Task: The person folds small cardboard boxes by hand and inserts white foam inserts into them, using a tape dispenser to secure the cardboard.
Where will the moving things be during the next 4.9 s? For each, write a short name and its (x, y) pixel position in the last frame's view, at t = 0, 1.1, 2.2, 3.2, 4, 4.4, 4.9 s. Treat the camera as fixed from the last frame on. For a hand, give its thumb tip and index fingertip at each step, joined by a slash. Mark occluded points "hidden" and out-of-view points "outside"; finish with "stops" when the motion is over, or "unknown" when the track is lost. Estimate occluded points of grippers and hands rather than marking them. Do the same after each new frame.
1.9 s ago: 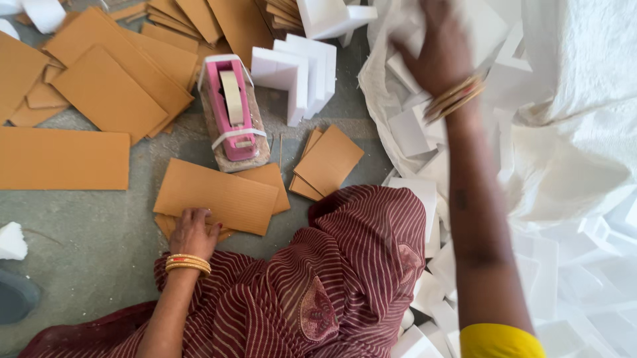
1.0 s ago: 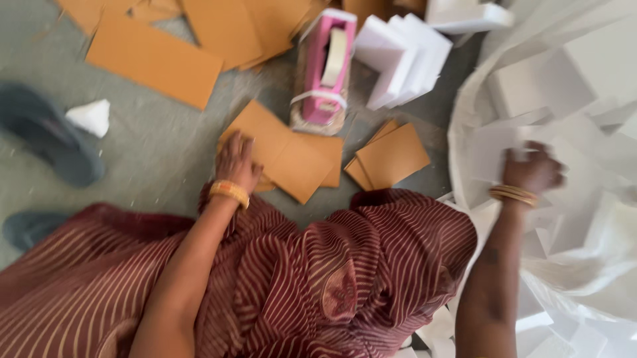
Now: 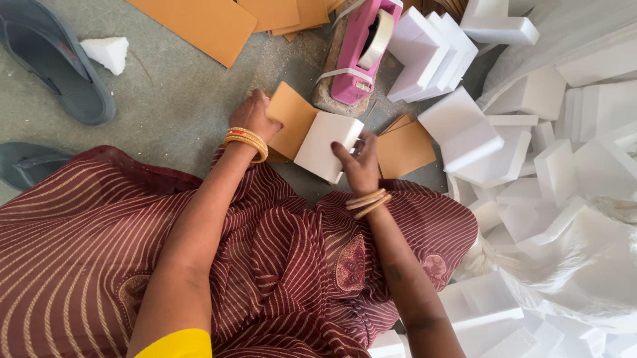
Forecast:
white L-shaped foam insert: (329, 146) (326, 152) (317, 136) (331, 134) (319, 132) (330, 118) (333, 125)
long brown cardboard sheet: (295, 121) (315, 119) (284, 95) hidden hidden hidden hidden
small brown cardboard sheet: (404, 150) (404, 150) (404, 150) (420, 124) (322, 160) (323, 152) (317, 148)
white L-shaped foam insert: (460, 129) (460, 129) (460, 129) (474, 127) (475, 142) stops
left hand: (278, 123)/(264, 101) (306, 153)/(293, 137) (313, 122)/(314, 100) (322, 115)/(325, 97) (323, 124)/(325, 104) (311, 134)/(319, 103) (311, 121)/(320, 102)
right hand: (337, 143)/(356, 133) (345, 142)/(354, 135) (322, 139)/(332, 139) (415, 136)/(449, 123) (337, 138)/(330, 130) (331, 128)/(335, 105) (301, 170)/(318, 130)

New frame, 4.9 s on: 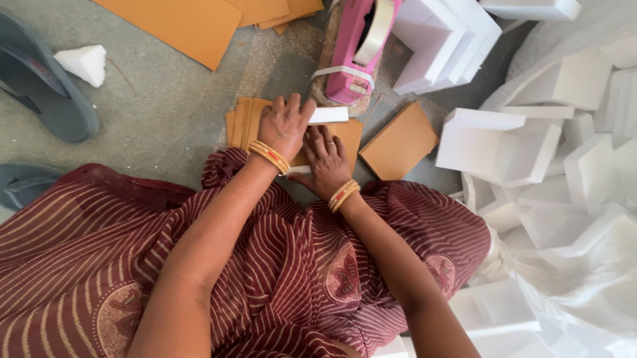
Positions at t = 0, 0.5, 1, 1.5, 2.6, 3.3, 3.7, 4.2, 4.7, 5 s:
long brown cardboard sheet: hidden hidden (335, 115) (316, 108) hidden hidden hidden hidden hidden hidden
left hand: (297, 125)/(305, 105) (308, 128)/(306, 107) (313, 135)/(315, 112) (305, 139)/(292, 87) (316, 128)/(317, 94) (314, 125)/(318, 103) (316, 123)/(318, 103) (316, 122)/(320, 100) (303, 125)/(318, 101) (295, 127)/(319, 102)
right hand: (290, 175)/(306, 133) (330, 143)/(344, 129) (323, 138)/(345, 108) (325, 133)/(343, 114) (331, 133)/(351, 115) (377, 71)/(370, 75) (361, 66)/(356, 72) (330, 140)/(328, 145) (342, 137)/(363, 125) (359, 111)/(379, 81)

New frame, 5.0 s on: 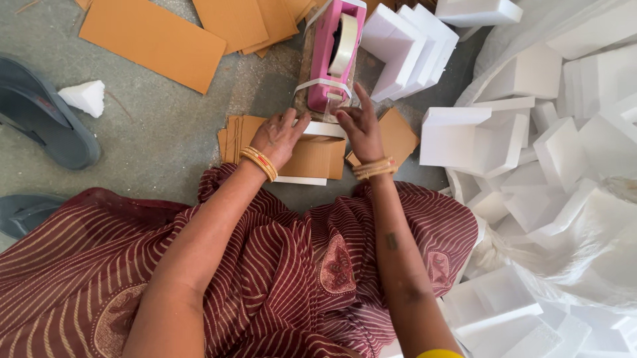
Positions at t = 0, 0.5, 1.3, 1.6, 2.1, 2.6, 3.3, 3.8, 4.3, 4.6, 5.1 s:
white L-shaped foam insert: (314, 141) (311, 148) (295, 131) (311, 142) (317, 138) (325, 139) (327, 132) (329, 134) (323, 135) (327, 149) (328, 153)
long brown cardboard sheet: hidden (318, 128) hidden hidden (327, 123) (332, 131) hidden hidden hidden (328, 136) (331, 143)
small brown cardboard sheet: (308, 159) (308, 162) (293, 135) (299, 151) (311, 167) (313, 165) (310, 163) (317, 163) (318, 165) (319, 168) (318, 178)
left hand: (284, 139)/(305, 114) (289, 144)/(307, 123) (267, 135)/(252, 124) (305, 174)/(294, 179) (311, 139)/(316, 107) (298, 137)/(309, 121) (312, 137)/(310, 118) (311, 136)/(312, 119) (296, 140)/(311, 122) (302, 147)/(314, 130) (304, 157)/(311, 139)
right hand: (343, 119)/(358, 90) (328, 127)/(348, 99) (318, 155)/(332, 138) (332, 155)/(342, 119) (328, 148)/(325, 119) (352, 78)/(348, 83) (324, 141)/(326, 147) (351, 135)/(363, 114) (331, 115)/(348, 81) (329, 135)/(349, 99) (341, 133)/(334, 130)

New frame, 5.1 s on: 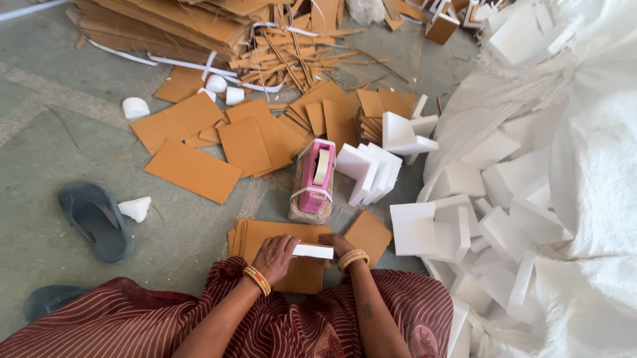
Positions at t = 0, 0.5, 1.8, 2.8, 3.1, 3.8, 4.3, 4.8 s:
white L-shaped foam insert: (311, 253) (311, 240) (317, 231) (316, 225) (313, 223) (309, 231) (317, 262) (299, 243)
long brown cardboard sheet: (313, 244) hidden hidden hidden hidden hidden (298, 240) (306, 228)
small brown cardboard sheet: (303, 275) (321, 256) (318, 241) (310, 245) (314, 230) hidden hidden (291, 259)
left hand: (290, 255)/(295, 239) (294, 254)/(281, 239) (300, 234)/(298, 209) (300, 227)/(299, 206) (295, 227)/(296, 205) (294, 237)/(295, 216) (299, 254)/(307, 239) (288, 241)/(284, 224)
right hand: (321, 236)/(316, 234) (325, 253)/(335, 239) (324, 187)/(322, 194) (316, 241)/(327, 246) (335, 216)/(341, 205) (314, 208)/(327, 189) (316, 244)/(332, 221) (332, 227)/(323, 226)

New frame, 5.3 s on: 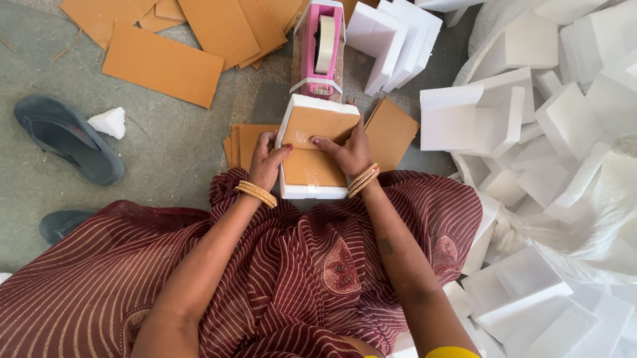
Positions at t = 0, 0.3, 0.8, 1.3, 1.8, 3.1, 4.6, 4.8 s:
white L-shaped foam insert: (317, 147) (313, 147) (389, 162) hidden hidden hidden hidden hidden
small brown cardboard sheet: (317, 148) (314, 145) (373, 152) hidden hidden hidden hidden hidden
white L-shaped foam insert: hidden hidden hidden hidden hidden (318, 160) (402, 113) (364, 121)
long brown cardboard sheet: (257, 144) (257, 144) (257, 144) (257, 144) (257, 144) (261, 157) (286, 142) (281, 147)
left hand: (289, 147)/(282, 139) (288, 149)/(285, 143) (279, 168)/(274, 159) (273, 161)/(264, 140) (272, 163)/(253, 133) (253, 142)/(241, 134) (240, 162)/(253, 150) (243, 165)/(259, 154)
right hand: (319, 141)/(346, 111) (332, 148)/(335, 122) (391, 142)/(397, 116) unknown

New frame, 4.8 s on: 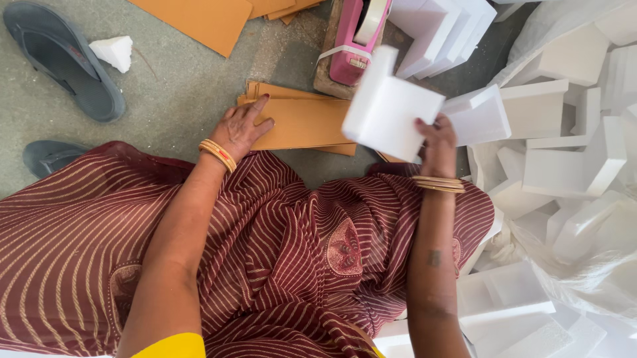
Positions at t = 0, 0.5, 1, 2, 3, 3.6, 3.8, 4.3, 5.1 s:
white L-shaped foam insert: (391, 109) (314, 120) (322, 117) (312, 138) (315, 127) (327, 125) (328, 125) (328, 124) (320, 113)
long brown cardboard sheet: (299, 123) (268, 122) (276, 118) (275, 118) hidden hidden hidden hidden hidden
small brown cardboard sheet: (409, 127) (409, 127) (409, 127) (409, 127) (409, 127) (409, 127) (403, 120) (413, 102) (323, 137)
left hand: (250, 131)/(269, 123) (245, 131)/(257, 117) (254, 115)/(242, 102) (292, 141)/(275, 116) (309, 108)/(306, 90) (312, 110)/(318, 89) (315, 109)/(321, 85) (322, 111)/(318, 76) (321, 111)/(322, 89)
right hand: (418, 122)/(422, 113) (347, 114)/(354, 103) (350, 116)/(358, 106) (337, 144)/(347, 125) (324, 141)/(336, 139) (428, 116)/(455, 93) (402, 131)/(431, 96) (407, 123)/(438, 98) (338, 120)/(327, 111)

